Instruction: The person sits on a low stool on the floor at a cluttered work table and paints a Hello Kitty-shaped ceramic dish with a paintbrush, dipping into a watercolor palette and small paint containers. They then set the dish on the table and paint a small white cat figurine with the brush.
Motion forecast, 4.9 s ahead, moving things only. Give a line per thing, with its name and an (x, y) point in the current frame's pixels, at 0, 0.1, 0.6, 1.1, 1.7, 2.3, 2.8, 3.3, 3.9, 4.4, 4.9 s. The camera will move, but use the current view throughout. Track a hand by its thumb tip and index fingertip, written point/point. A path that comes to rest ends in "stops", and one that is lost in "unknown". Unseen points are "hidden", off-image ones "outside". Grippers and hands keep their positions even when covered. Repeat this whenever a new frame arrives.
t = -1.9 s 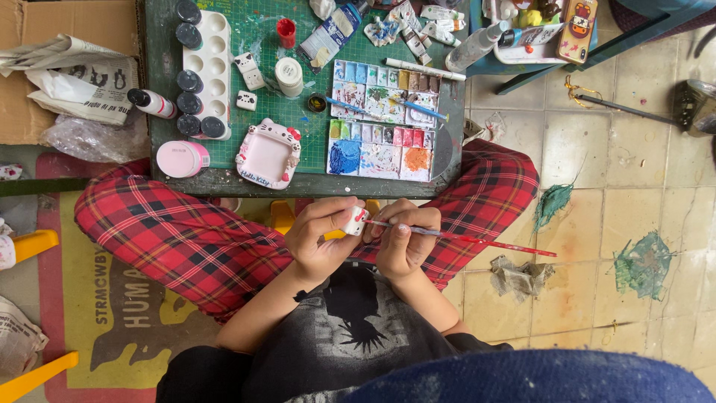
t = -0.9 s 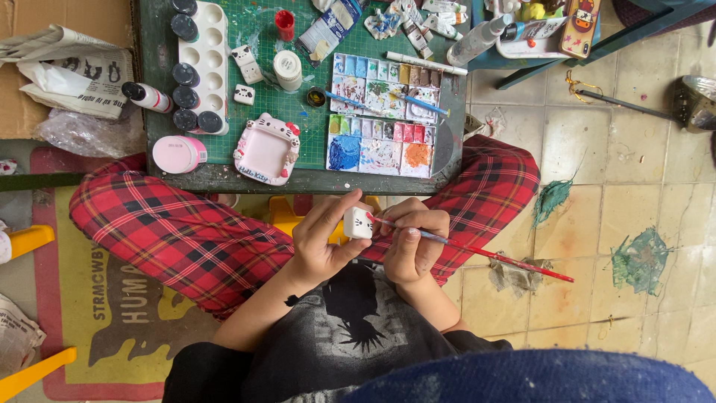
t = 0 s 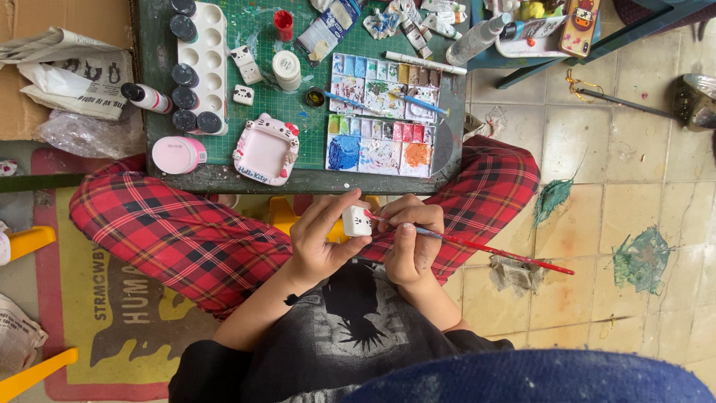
small white cat figurine with red bow: (357, 221) (357, 221) (356, 221) (355, 221) (354, 221) (350, 219) (326, 188) (328, 170) (356, 207) (359, 221) (360, 224)
red-handled paintbrush: (472, 245) (473, 244) (474, 242) (474, 242) (472, 246) (497, 213) (474, 146) (473, 143) (468, 207) (467, 236) (467, 244)
left hand: (372, 238)/(355, 190) (372, 236)/(355, 190) (372, 238)/(354, 189) (371, 237)/(355, 190) (371, 236)/(353, 189) (362, 229)/(348, 195) (335, 203)/(321, 175) (306, 177)/(320, 153) (352, 222)/(350, 187) (361, 237)/(349, 206) (362, 236)/(347, 208)
right hand: (405, 223)/(402, 217) (404, 223)/(402, 217) (409, 223)/(403, 217) (409, 223)/(403, 219) (407, 226)/(401, 220) (447, 191)/(440, 189) (448, 129)/(442, 128) (437, 128)/(440, 128) (431, 206)/(427, 201) (421, 228)/(419, 219) (417, 232)/(416, 222)

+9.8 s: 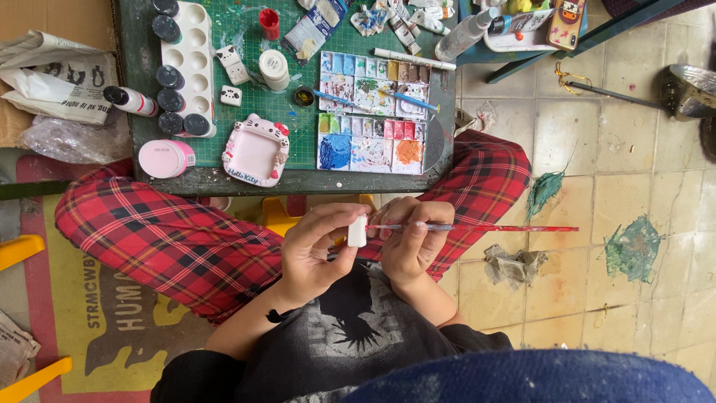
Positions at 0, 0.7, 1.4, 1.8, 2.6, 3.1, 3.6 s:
small white cat figurine with red bow: (357, 232) (357, 232) (354, 233) (354, 233) (343, 216) (311, 172) (339, 207)
red-handled paintbrush: (472, 227) (471, 227) (463, 218) (462, 214) (481, 202) (460, 163) (450, 183)
left hand: (356, 246)/(353, 213) (356, 246)/(354, 213) (353, 246)/(349, 222) (354, 248)/(350, 222) (334, 226)/(344, 195) (293, 170)/(312, 151) (320, 207)/(339, 194)
right hand: (418, 222)/(415, 217) (416, 222)/(412, 219) (414, 219)/(411, 217) (413, 217)/(410, 216) (458, 198)/(444, 196) (428, 156)/(426, 155) (393, 188)/(394, 185)

